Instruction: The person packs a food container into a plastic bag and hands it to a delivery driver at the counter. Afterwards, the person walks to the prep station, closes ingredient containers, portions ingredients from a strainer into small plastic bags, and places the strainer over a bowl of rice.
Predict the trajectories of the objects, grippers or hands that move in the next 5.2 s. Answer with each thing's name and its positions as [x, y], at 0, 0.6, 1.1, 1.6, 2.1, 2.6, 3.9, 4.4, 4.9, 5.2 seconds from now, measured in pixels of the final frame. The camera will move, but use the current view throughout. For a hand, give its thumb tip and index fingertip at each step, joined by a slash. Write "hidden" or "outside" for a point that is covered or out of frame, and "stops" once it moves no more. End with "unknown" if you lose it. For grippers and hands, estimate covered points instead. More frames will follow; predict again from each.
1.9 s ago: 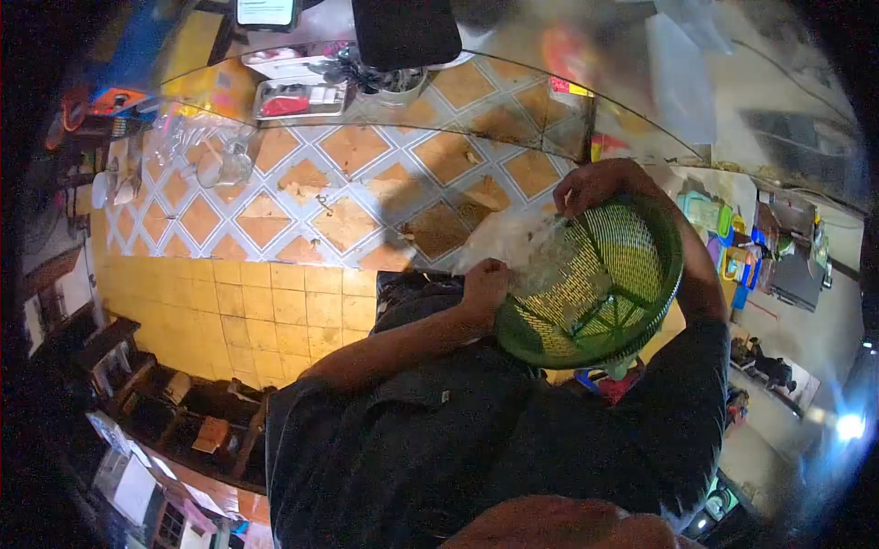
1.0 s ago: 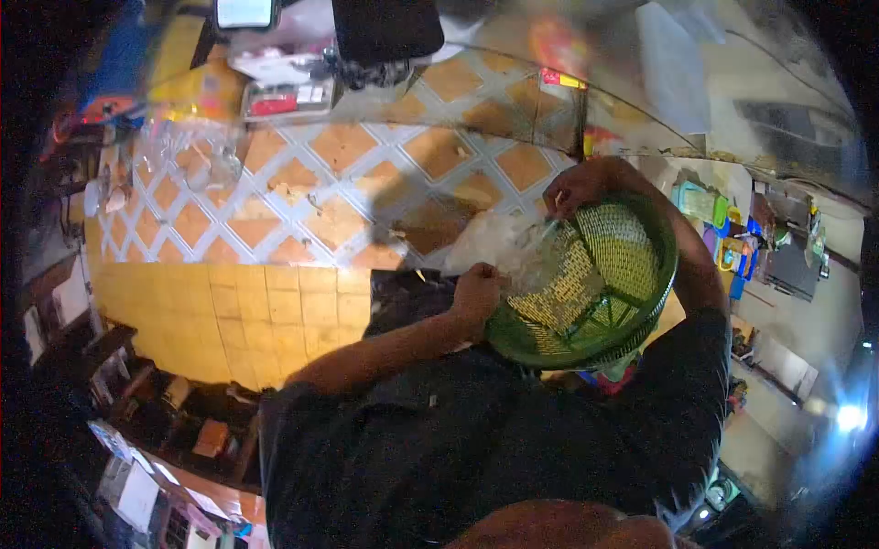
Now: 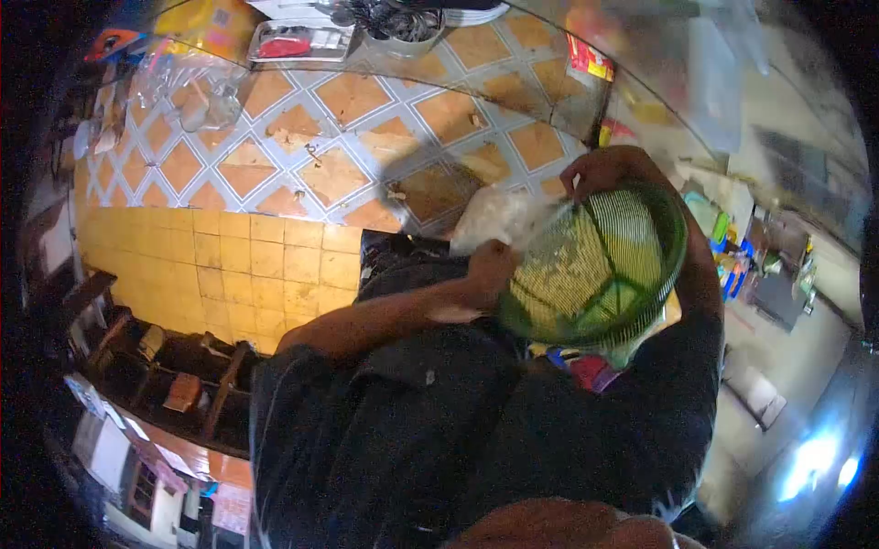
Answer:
green plastic strainer basket: [593, 264] [589, 262] [589, 274] [565, 275] [573, 257] [581, 189] [595, 193] [581, 172] stops
clear plastic bag of white food: [497, 221] [497, 218] [495, 222] [514, 211] [492, 222] [470, 200] [497, 218] [473, 244] [468, 216] [505, 279]
left hand: [511, 243]/[505, 248] [520, 249]/[514, 254] [501, 250]/[501, 254] [511, 233]/[505, 238] [483, 195]/[476, 204] [428, 183]/[424, 189] [472, 214]/[478, 183] [485, 235]/[497, 216] [480, 242]/[485, 224] [471, 233]/[470, 218]
right hand: [578, 197]/[578, 192] [579, 204]/[578, 196] [580, 199]/[574, 195] [591, 209]/[587, 195] [652, 236]/[652, 218] [623, 236]/[639, 232] [514, 196]/[513, 186] [503, 205]/[504, 194] [490, 206]/[494, 196] [470, 210]/[476, 198]

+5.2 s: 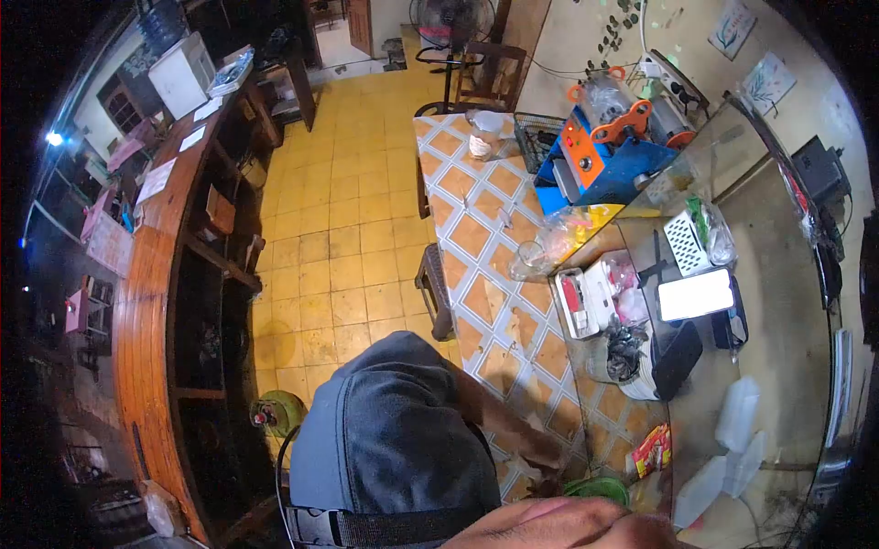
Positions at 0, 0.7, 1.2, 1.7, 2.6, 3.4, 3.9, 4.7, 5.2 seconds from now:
clear plastic bag of white food: [520, 506] outside outside outside outside outside outside outside outside
left hand: [538, 469]/[544, 464] outside outside outside outside outside outside outside outside
right hand: [551, 460]/[556, 459] outside outside outside outside outside outside outside outside

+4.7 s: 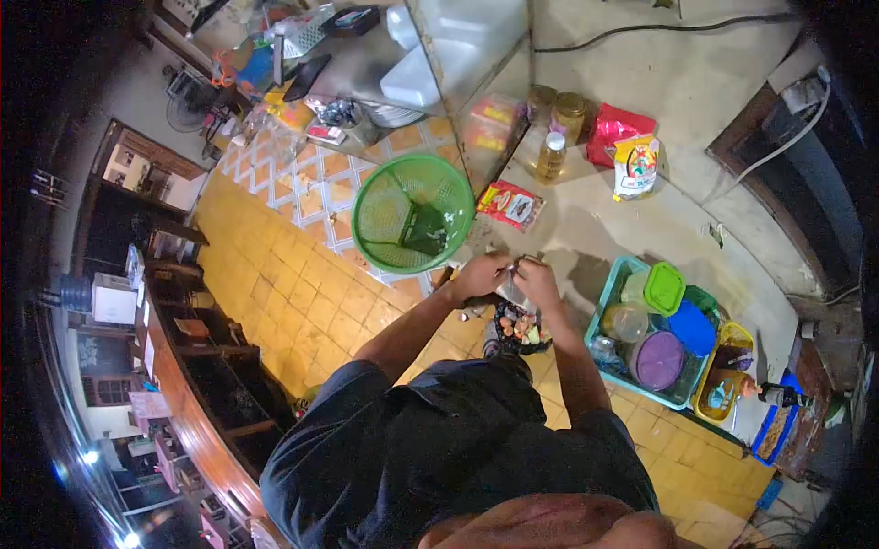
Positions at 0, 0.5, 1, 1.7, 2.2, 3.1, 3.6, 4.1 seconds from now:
clear plastic bag of white food: [510, 288] [504, 279] [504, 283] [512, 279] [507, 285] [510, 286] [508, 282] [516, 266]
left hand: [506, 269]/[513, 257] [506, 263]/[507, 254] [507, 260]/[508, 249] [517, 258]/[517, 248] stops
right hand: [514, 271]/[517, 266] [515, 256]/[517, 250] [516, 257]/[517, 250] [521, 257]/[523, 255] [514, 263]/[524, 258] [509, 258]/[516, 258] [513, 260]/[519, 262] [537, 282]/[546, 289]

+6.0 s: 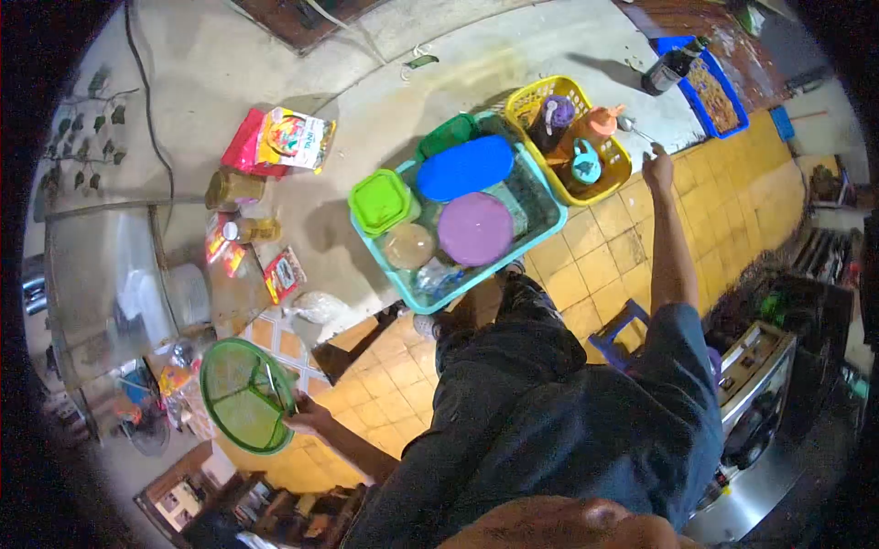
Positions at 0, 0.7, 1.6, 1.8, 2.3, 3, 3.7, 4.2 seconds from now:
green plastic strainer basket: [249, 395] [485, 361] [572, 403] [560, 396] [545, 396] [653, 481] [726, 401] [716, 395]
metal spoon: [275, 390] [496, 345] [573, 385] [564, 375] [604, 431] [641, 484] [715, 412] hidden
metal spoon: [636, 130] [654, 116] [581, 398] [577, 388] hidden hidden hidden hidden
dark green container lid: [448, 135] [448, 135] [418, 104] [410, 91] [540, 367] [645, 477] [719, 391] [698, 380]
left hand: [282, 405]/[286, 393] [501, 426]/[502, 412] [600, 417]/[589, 416] [593, 407]/[584, 408] [580, 409]/[572, 402] [681, 450]/[675, 448] [726, 390]/[721, 387] [696, 393]/[689, 384]
right hand: [645, 147]/[653, 139] [665, 128]/[664, 124] [408, 102]/[406, 95] [391, 70]/[387, 68] [498, 346]/[478, 343] [614, 482]/[609, 483] [688, 468]/[683, 470] [711, 473]/[713, 474]

